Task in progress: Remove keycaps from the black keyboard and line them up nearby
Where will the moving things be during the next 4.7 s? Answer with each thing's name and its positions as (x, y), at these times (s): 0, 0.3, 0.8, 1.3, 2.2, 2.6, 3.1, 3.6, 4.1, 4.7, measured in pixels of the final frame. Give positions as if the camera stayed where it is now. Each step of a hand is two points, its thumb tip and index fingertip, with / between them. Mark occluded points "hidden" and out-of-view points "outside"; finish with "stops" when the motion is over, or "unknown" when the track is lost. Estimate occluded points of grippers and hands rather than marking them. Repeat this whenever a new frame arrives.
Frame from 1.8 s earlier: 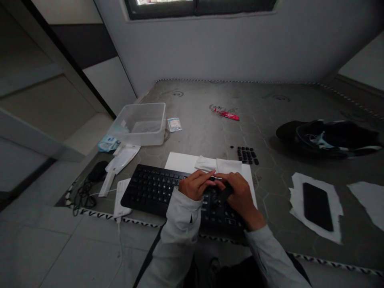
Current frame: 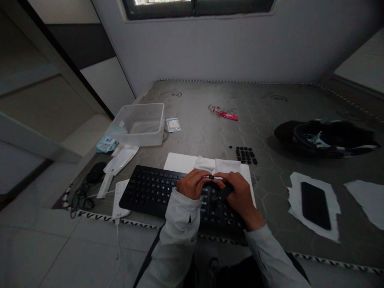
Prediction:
black keycap puller brush tool: (226, 191) (229, 193) (228, 190) (229, 191) (240, 181) (236, 145) (230, 144) (229, 144) (239, 136) (277, 183)
black keycap: (212, 178) (212, 179) (212, 178) (212, 178) (229, 166) (227, 146) (225, 148) (225, 148) (230, 147) (230, 147)
left hand: (208, 178)/(211, 175) (209, 179)/(212, 175) (207, 177)/(211, 175) (208, 177)/(211, 176) (211, 179)/(211, 177) (211, 180)/(212, 181) (211, 180)/(212, 182) (211, 180)/(213, 182) (210, 180)/(212, 181) (215, 185)/(216, 183)
right hand: (216, 181)/(214, 178) (217, 182)/(216, 180) (217, 180)/(213, 177) (216, 181)/(213, 176) (232, 171)/(231, 167) (230, 147)/(232, 145) (226, 146)/(228, 145) (226, 146)/(228, 145) (235, 137)/(233, 137) (261, 171)/(253, 183)

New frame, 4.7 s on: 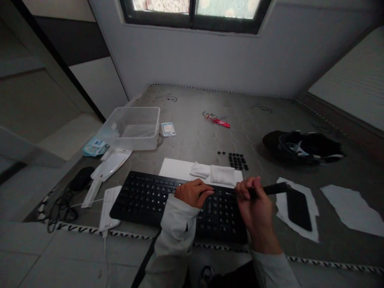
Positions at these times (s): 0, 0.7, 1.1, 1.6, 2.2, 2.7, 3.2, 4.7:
black keycap puller brush tool: (271, 190) (250, 188) (246, 186) (243, 185) (238, 190) (243, 185) (242, 185) hidden
left hand: (213, 191)/(213, 190) (203, 196)/(216, 193) (204, 195)/(216, 193) (204, 195)/(216, 193) (204, 195)/(213, 194) (203, 195)/(215, 194) (202, 195)/(215, 194) (210, 189)/(212, 188)
right hand: (256, 178)/(250, 189) (234, 178)/(233, 191) (232, 177)/(230, 189) (229, 177)/(226, 190) (223, 180)/(220, 192) (226, 177)/(225, 188) (228, 176)/(225, 188) unknown

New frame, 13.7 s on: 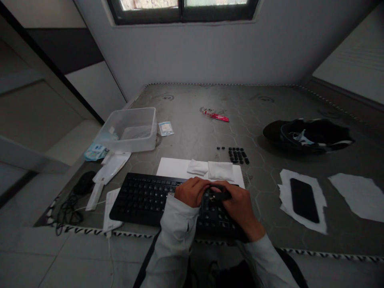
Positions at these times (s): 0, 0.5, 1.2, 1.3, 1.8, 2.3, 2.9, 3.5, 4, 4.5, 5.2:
black keycap puller brush tool: (223, 195) (222, 195) (223, 194) (223, 195) (222, 194) (221, 195) (239, 182) (229, 145) (227, 147) (227, 146) (278, 179)
black keycap: (211, 185) (211, 185) (210, 185) (210, 185) (210, 185) (209, 185) (222, 174) (224, 150) stops
right hand: (216, 189)/(212, 185) (215, 189)/(212, 185) (216, 189)/(213, 184) (216, 189)/(213, 184) (216, 189)/(212, 184) (214, 190)/(213, 185) (226, 178)/(229, 175) (226, 150)/(232, 151) (225, 151)/(231, 151) (225, 150)/(230, 151) (260, 163)/(252, 175)

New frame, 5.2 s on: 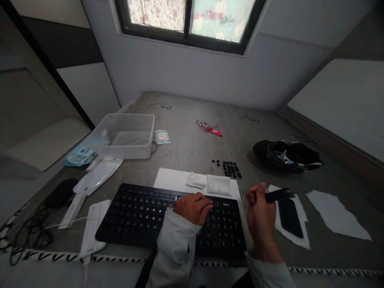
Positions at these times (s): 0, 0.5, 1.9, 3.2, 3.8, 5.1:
black keycap puller brush tool: (277, 195) (258, 210) (230, 203) (237, 226) (257, 261) (223, 213)
left hand: (210, 204)/(212, 202) (204, 214)/(214, 212) (202, 212)/(209, 215) (208, 214)/(211, 211) (212, 216)/(211, 214) (207, 198)/(208, 198)
right hand: (260, 179)/(252, 190) (242, 198)/(242, 216) (215, 194)/(217, 209) (219, 209)/(215, 223) (232, 224)/(227, 244) (214, 205)/(213, 198)

